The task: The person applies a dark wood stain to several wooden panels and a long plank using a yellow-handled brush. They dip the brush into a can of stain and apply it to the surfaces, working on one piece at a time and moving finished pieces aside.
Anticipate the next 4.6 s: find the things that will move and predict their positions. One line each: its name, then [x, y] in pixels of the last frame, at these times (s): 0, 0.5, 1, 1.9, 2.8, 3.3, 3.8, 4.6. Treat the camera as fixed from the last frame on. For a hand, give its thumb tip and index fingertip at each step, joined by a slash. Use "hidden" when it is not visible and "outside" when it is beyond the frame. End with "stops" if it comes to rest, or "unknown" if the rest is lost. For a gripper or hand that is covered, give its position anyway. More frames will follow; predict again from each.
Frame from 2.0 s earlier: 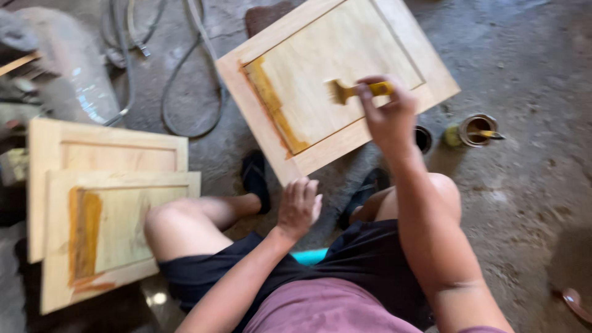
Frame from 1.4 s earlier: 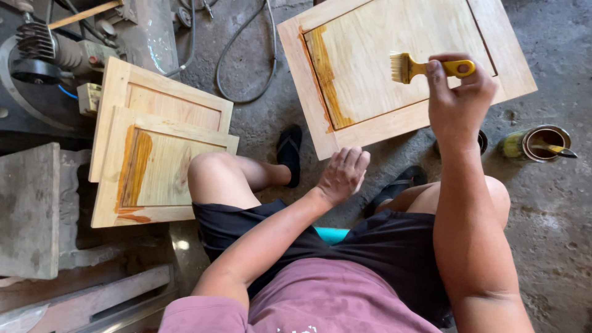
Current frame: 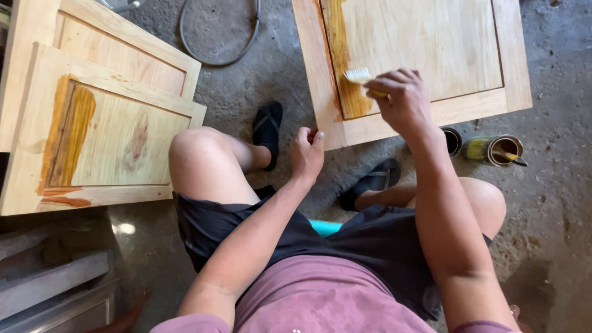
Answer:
yellow-handled paintbrush: [368, 84] [380, 119] [422, 83] [380, 119] [343, 19] [448, 87] [444, 73] [462, 34]
cabinet door with stepped stain patch: [412, 46] [414, 50] [416, 54] [415, 50] [406, 58] [412, 42] [413, 37] outside
left hand: [322, 132]/[318, 134] [322, 133]/[318, 136] [322, 132]/[319, 133] [325, 132]/[318, 128] [301, 29]/[292, 20] [332, 29]/[312, 28] [344, 78]/[340, 86] outside/[272, 3]
right hand: [369, 93]/[368, 89] [380, 125]/[378, 122] [413, 89]/[412, 83] [387, 123]/[384, 119] [346, 20]/[346, 18] [448, 99]/[446, 90] [452, 81]/[455, 72] [474, 68]/[468, 63]

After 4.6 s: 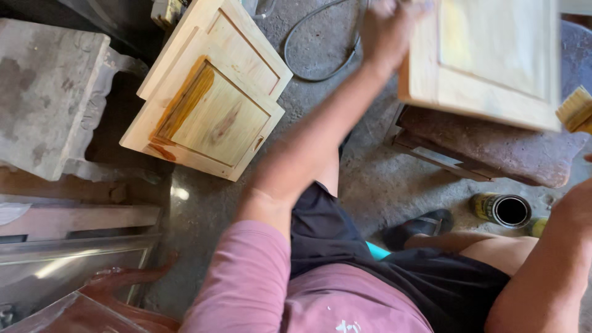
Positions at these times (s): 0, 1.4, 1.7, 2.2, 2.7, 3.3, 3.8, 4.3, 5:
yellow-handled paintbrush: [579, 113] [500, 85] [527, 101] [561, 136] [543, 127] [532, 133] [524, 119] [528, 126] [512, 118]
cabinet door with stepped stain patch: [486, 51] [224, 121] [221, 124] [221, 124] [221, 124] [221, 124] [221, 124] [221, 124] [204, 161]
cabinet door with knot and stain stripe: [208, 116] [208, 116] [208, 116] [208, 116] [208, 116] [208, 116] [208, 116] [208, 116] [191, 106]
tall pale cabinet door: [236, 46] [236, 46] [236, 46] [236, 46] [236, 46] [212, 50] [231, 67] [227, 50] [218, 71]
left hand: [420, 19]/[406, 42] [193, 118]/[180, 117] [196, 93]/[187, 90] [313, 108]/[307, 96] [217, 84]/[206, 79] [153, 80]/[156, 92] [180, 100]/[183, 106] [173, 100]/[147, 94] [192, 139]/[180, 138]
right hand: [584, 146]/[577, 140] [505, 115]/[505, 112] [522, 116]/[523, 112] [567, 145]/[574, 135] [564, 144]/[562, 138] [548, 147]/[546, 140] [546, 132]/[541, 125] [549, 142]/[546, 136] [536, 132]/[532, 125]

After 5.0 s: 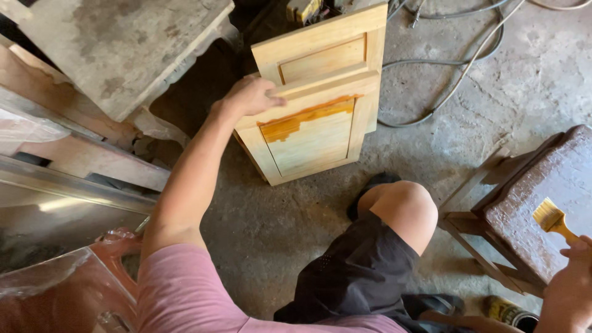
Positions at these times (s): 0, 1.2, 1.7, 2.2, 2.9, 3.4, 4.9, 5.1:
yellow-handled paintbrush: [561, 228] [246, 125] [274, 110] [332, 107] [355, 109] [336, 113] [490, 181] outside
cabinet door with stepped stain patch: [308, 134] [149, 124] [140, 102] stops
cabinet door with knot and stain stripe: [314, 80] [93, 74] [86, 66] stops
tall pale cabinet door: [322, 57] [322, 57] [322, 57] [294, 80] [222, 133] [173, 120] stops
left hand: [286, 107]/[270, 100] [130, 111]/[113, 97] [127, 82]/[116, 70] [264, 56]/[247, 27] [187, 138]/[171, 129] [133, 135]/[115, 123] [207, 132]/[197, 123] [357, 127]/[352, 112]
right hand: [579, 249]/[574, 241] [247, 124]/[249, 118] [277, 109]/[279, 106] [338, 106]/[338, 104] [364, 110]/[363, 107] [342, 114]/[342, 112] [504, 193]/[504, 189] outside

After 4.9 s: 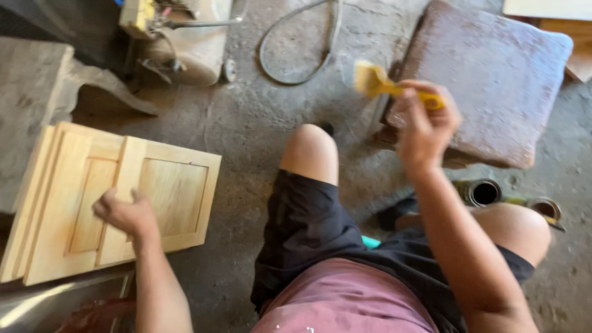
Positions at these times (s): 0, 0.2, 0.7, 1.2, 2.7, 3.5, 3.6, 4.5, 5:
yellow-handled paintbrush: [394, 89] [547, 95] [560, 94] [551, 113] outside [591, 147] outside [525, 221] [500, 218]
brown wooden stool: [481, 85] [481, 85] [446, 99] [407, 64] [423, 84] stops
long wooden plank: [550, 8] [550, 8] hidden hidden outside [431, 80] [433, 86] [425, 108] [425, 108]
left hand: [138, 189]/[121, 188] [262, 103]/[250, 91] [415, 45]/[401, 60] [377, 39]/[376, 49] [588, 14]/[577, 20] [392, 178]/[389, 181] [396, 182]/[393, 186] [428, 128]/[436, 109] [389, 150]/[376, 152]
right hand: [413, 94]/[411, 89] [563, 96]/[562, 92] [569, 99]/[571, 93] [561, 119]/[560, 116] outside outside outside [534, 227]/[534, 227] [496, 217]/[499, 217]

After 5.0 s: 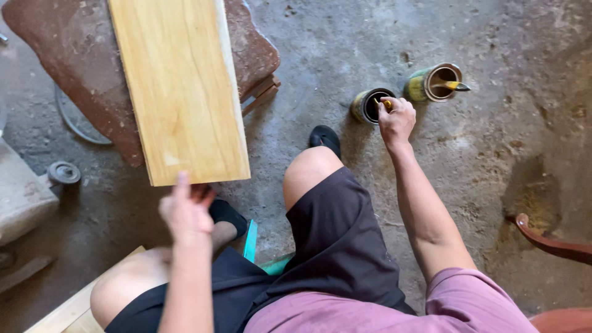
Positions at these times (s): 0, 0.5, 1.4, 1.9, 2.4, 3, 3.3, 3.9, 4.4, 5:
yellow-handled paintbrush: [384, 103] [416, 113] [227, 150] [219, 173] [222, 178] [221, 165] [217, 181] [219, 108] [227, 50] [399, 94]
long wooden plank: [180, 81] [155, 81] [124, 137] [122, 143] [134, 139] [140, 138] [136, 138] [128, 134] [148, 114] [148, 89]
left hand: [182, 170]/[183, 172] [162, 173]/[157, 170] [42, 136]/[4, 136] [41, 128]/[9, 127] [50, 124]/[31, 125] [54, 122]/[34, 122] [58, 123]/[33, 122] [59, 123]/[29, 120] [83, 108]/[60, 109] [108, 124]/[103, 119]
right hand: [380, 104]/[383, 101] [423, 110]/[425, 108] [239, 152]/[238, 141] [229, 169]/[229, 162] [230, 176]/[230, 170] [228, 164]/[228, 157] [224, 177]/[224, 172] [229, 107]/[227, 103] [238, 42]/[237, 39] [407, 91]/[407, 90]

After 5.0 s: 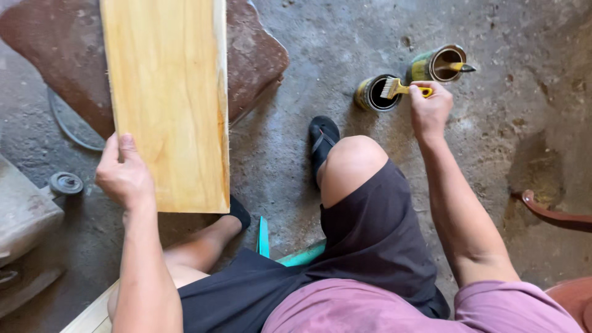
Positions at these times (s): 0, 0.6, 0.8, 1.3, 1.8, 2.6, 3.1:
yellow-handled paintbrush: [405, 89] [396, 99] [414, 111] [398, 68] [314, 70] [329, 27] outside
long wooden plank: [168, 97] [229, 87] [232, 87] [240, 85] [237, 85] [242, 75] [238, 59]
left hand: [129, 134]/[124, 130] [174, 110]/[162, 104] [177, 106]/[165, 98] [180, 103]/[169, 98] [175, 103]/[165, 97] [180, 107]/[162, 103] [176, 109]/[171, 98]
right hand: [413, 86]/[413, 84] [399, 98]/[400, 97] [425, 110]/[425, 111] [418, 74]/[416, 67] [328, 64]/[324, 61] [343, 23]/[337, 21] outside

